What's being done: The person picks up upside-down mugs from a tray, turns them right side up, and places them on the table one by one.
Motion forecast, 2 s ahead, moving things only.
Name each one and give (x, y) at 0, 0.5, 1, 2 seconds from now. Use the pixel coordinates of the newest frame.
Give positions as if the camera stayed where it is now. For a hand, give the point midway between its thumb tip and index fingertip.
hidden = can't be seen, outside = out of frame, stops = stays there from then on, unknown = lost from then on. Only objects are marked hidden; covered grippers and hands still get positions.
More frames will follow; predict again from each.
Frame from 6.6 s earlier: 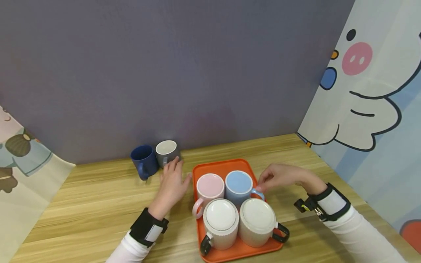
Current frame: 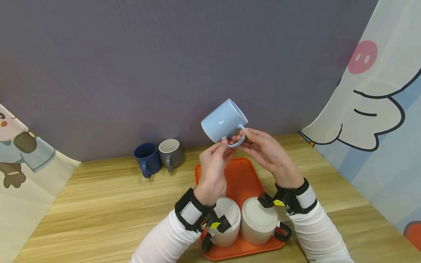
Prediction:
light blue mug: (224, 121) (218, 122) (212, 123) hidden
left hand: (232, 140) (224, 139) (217, 139) unknown
right hand: (244, 133) (238, 137) (234, 137) unknown

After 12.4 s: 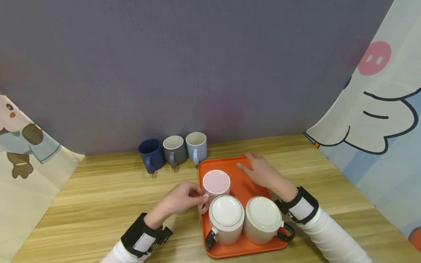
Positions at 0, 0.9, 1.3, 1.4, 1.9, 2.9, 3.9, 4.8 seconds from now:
pink mug: (216, 186) (217, 185) (216, 183) (216, 182) (213, 173) (220, 136) (220, 114) (231, 110)
left hand: (207, 202) (208, 203) (206, 197) (206, 195) (203, 182) (210, 146) (211, 126) (222, 124)
right hand: (243, 161) (241, 161) (242, 159) (241, 159) (241, 154) (240, 146) (233, 141) (228, 137)

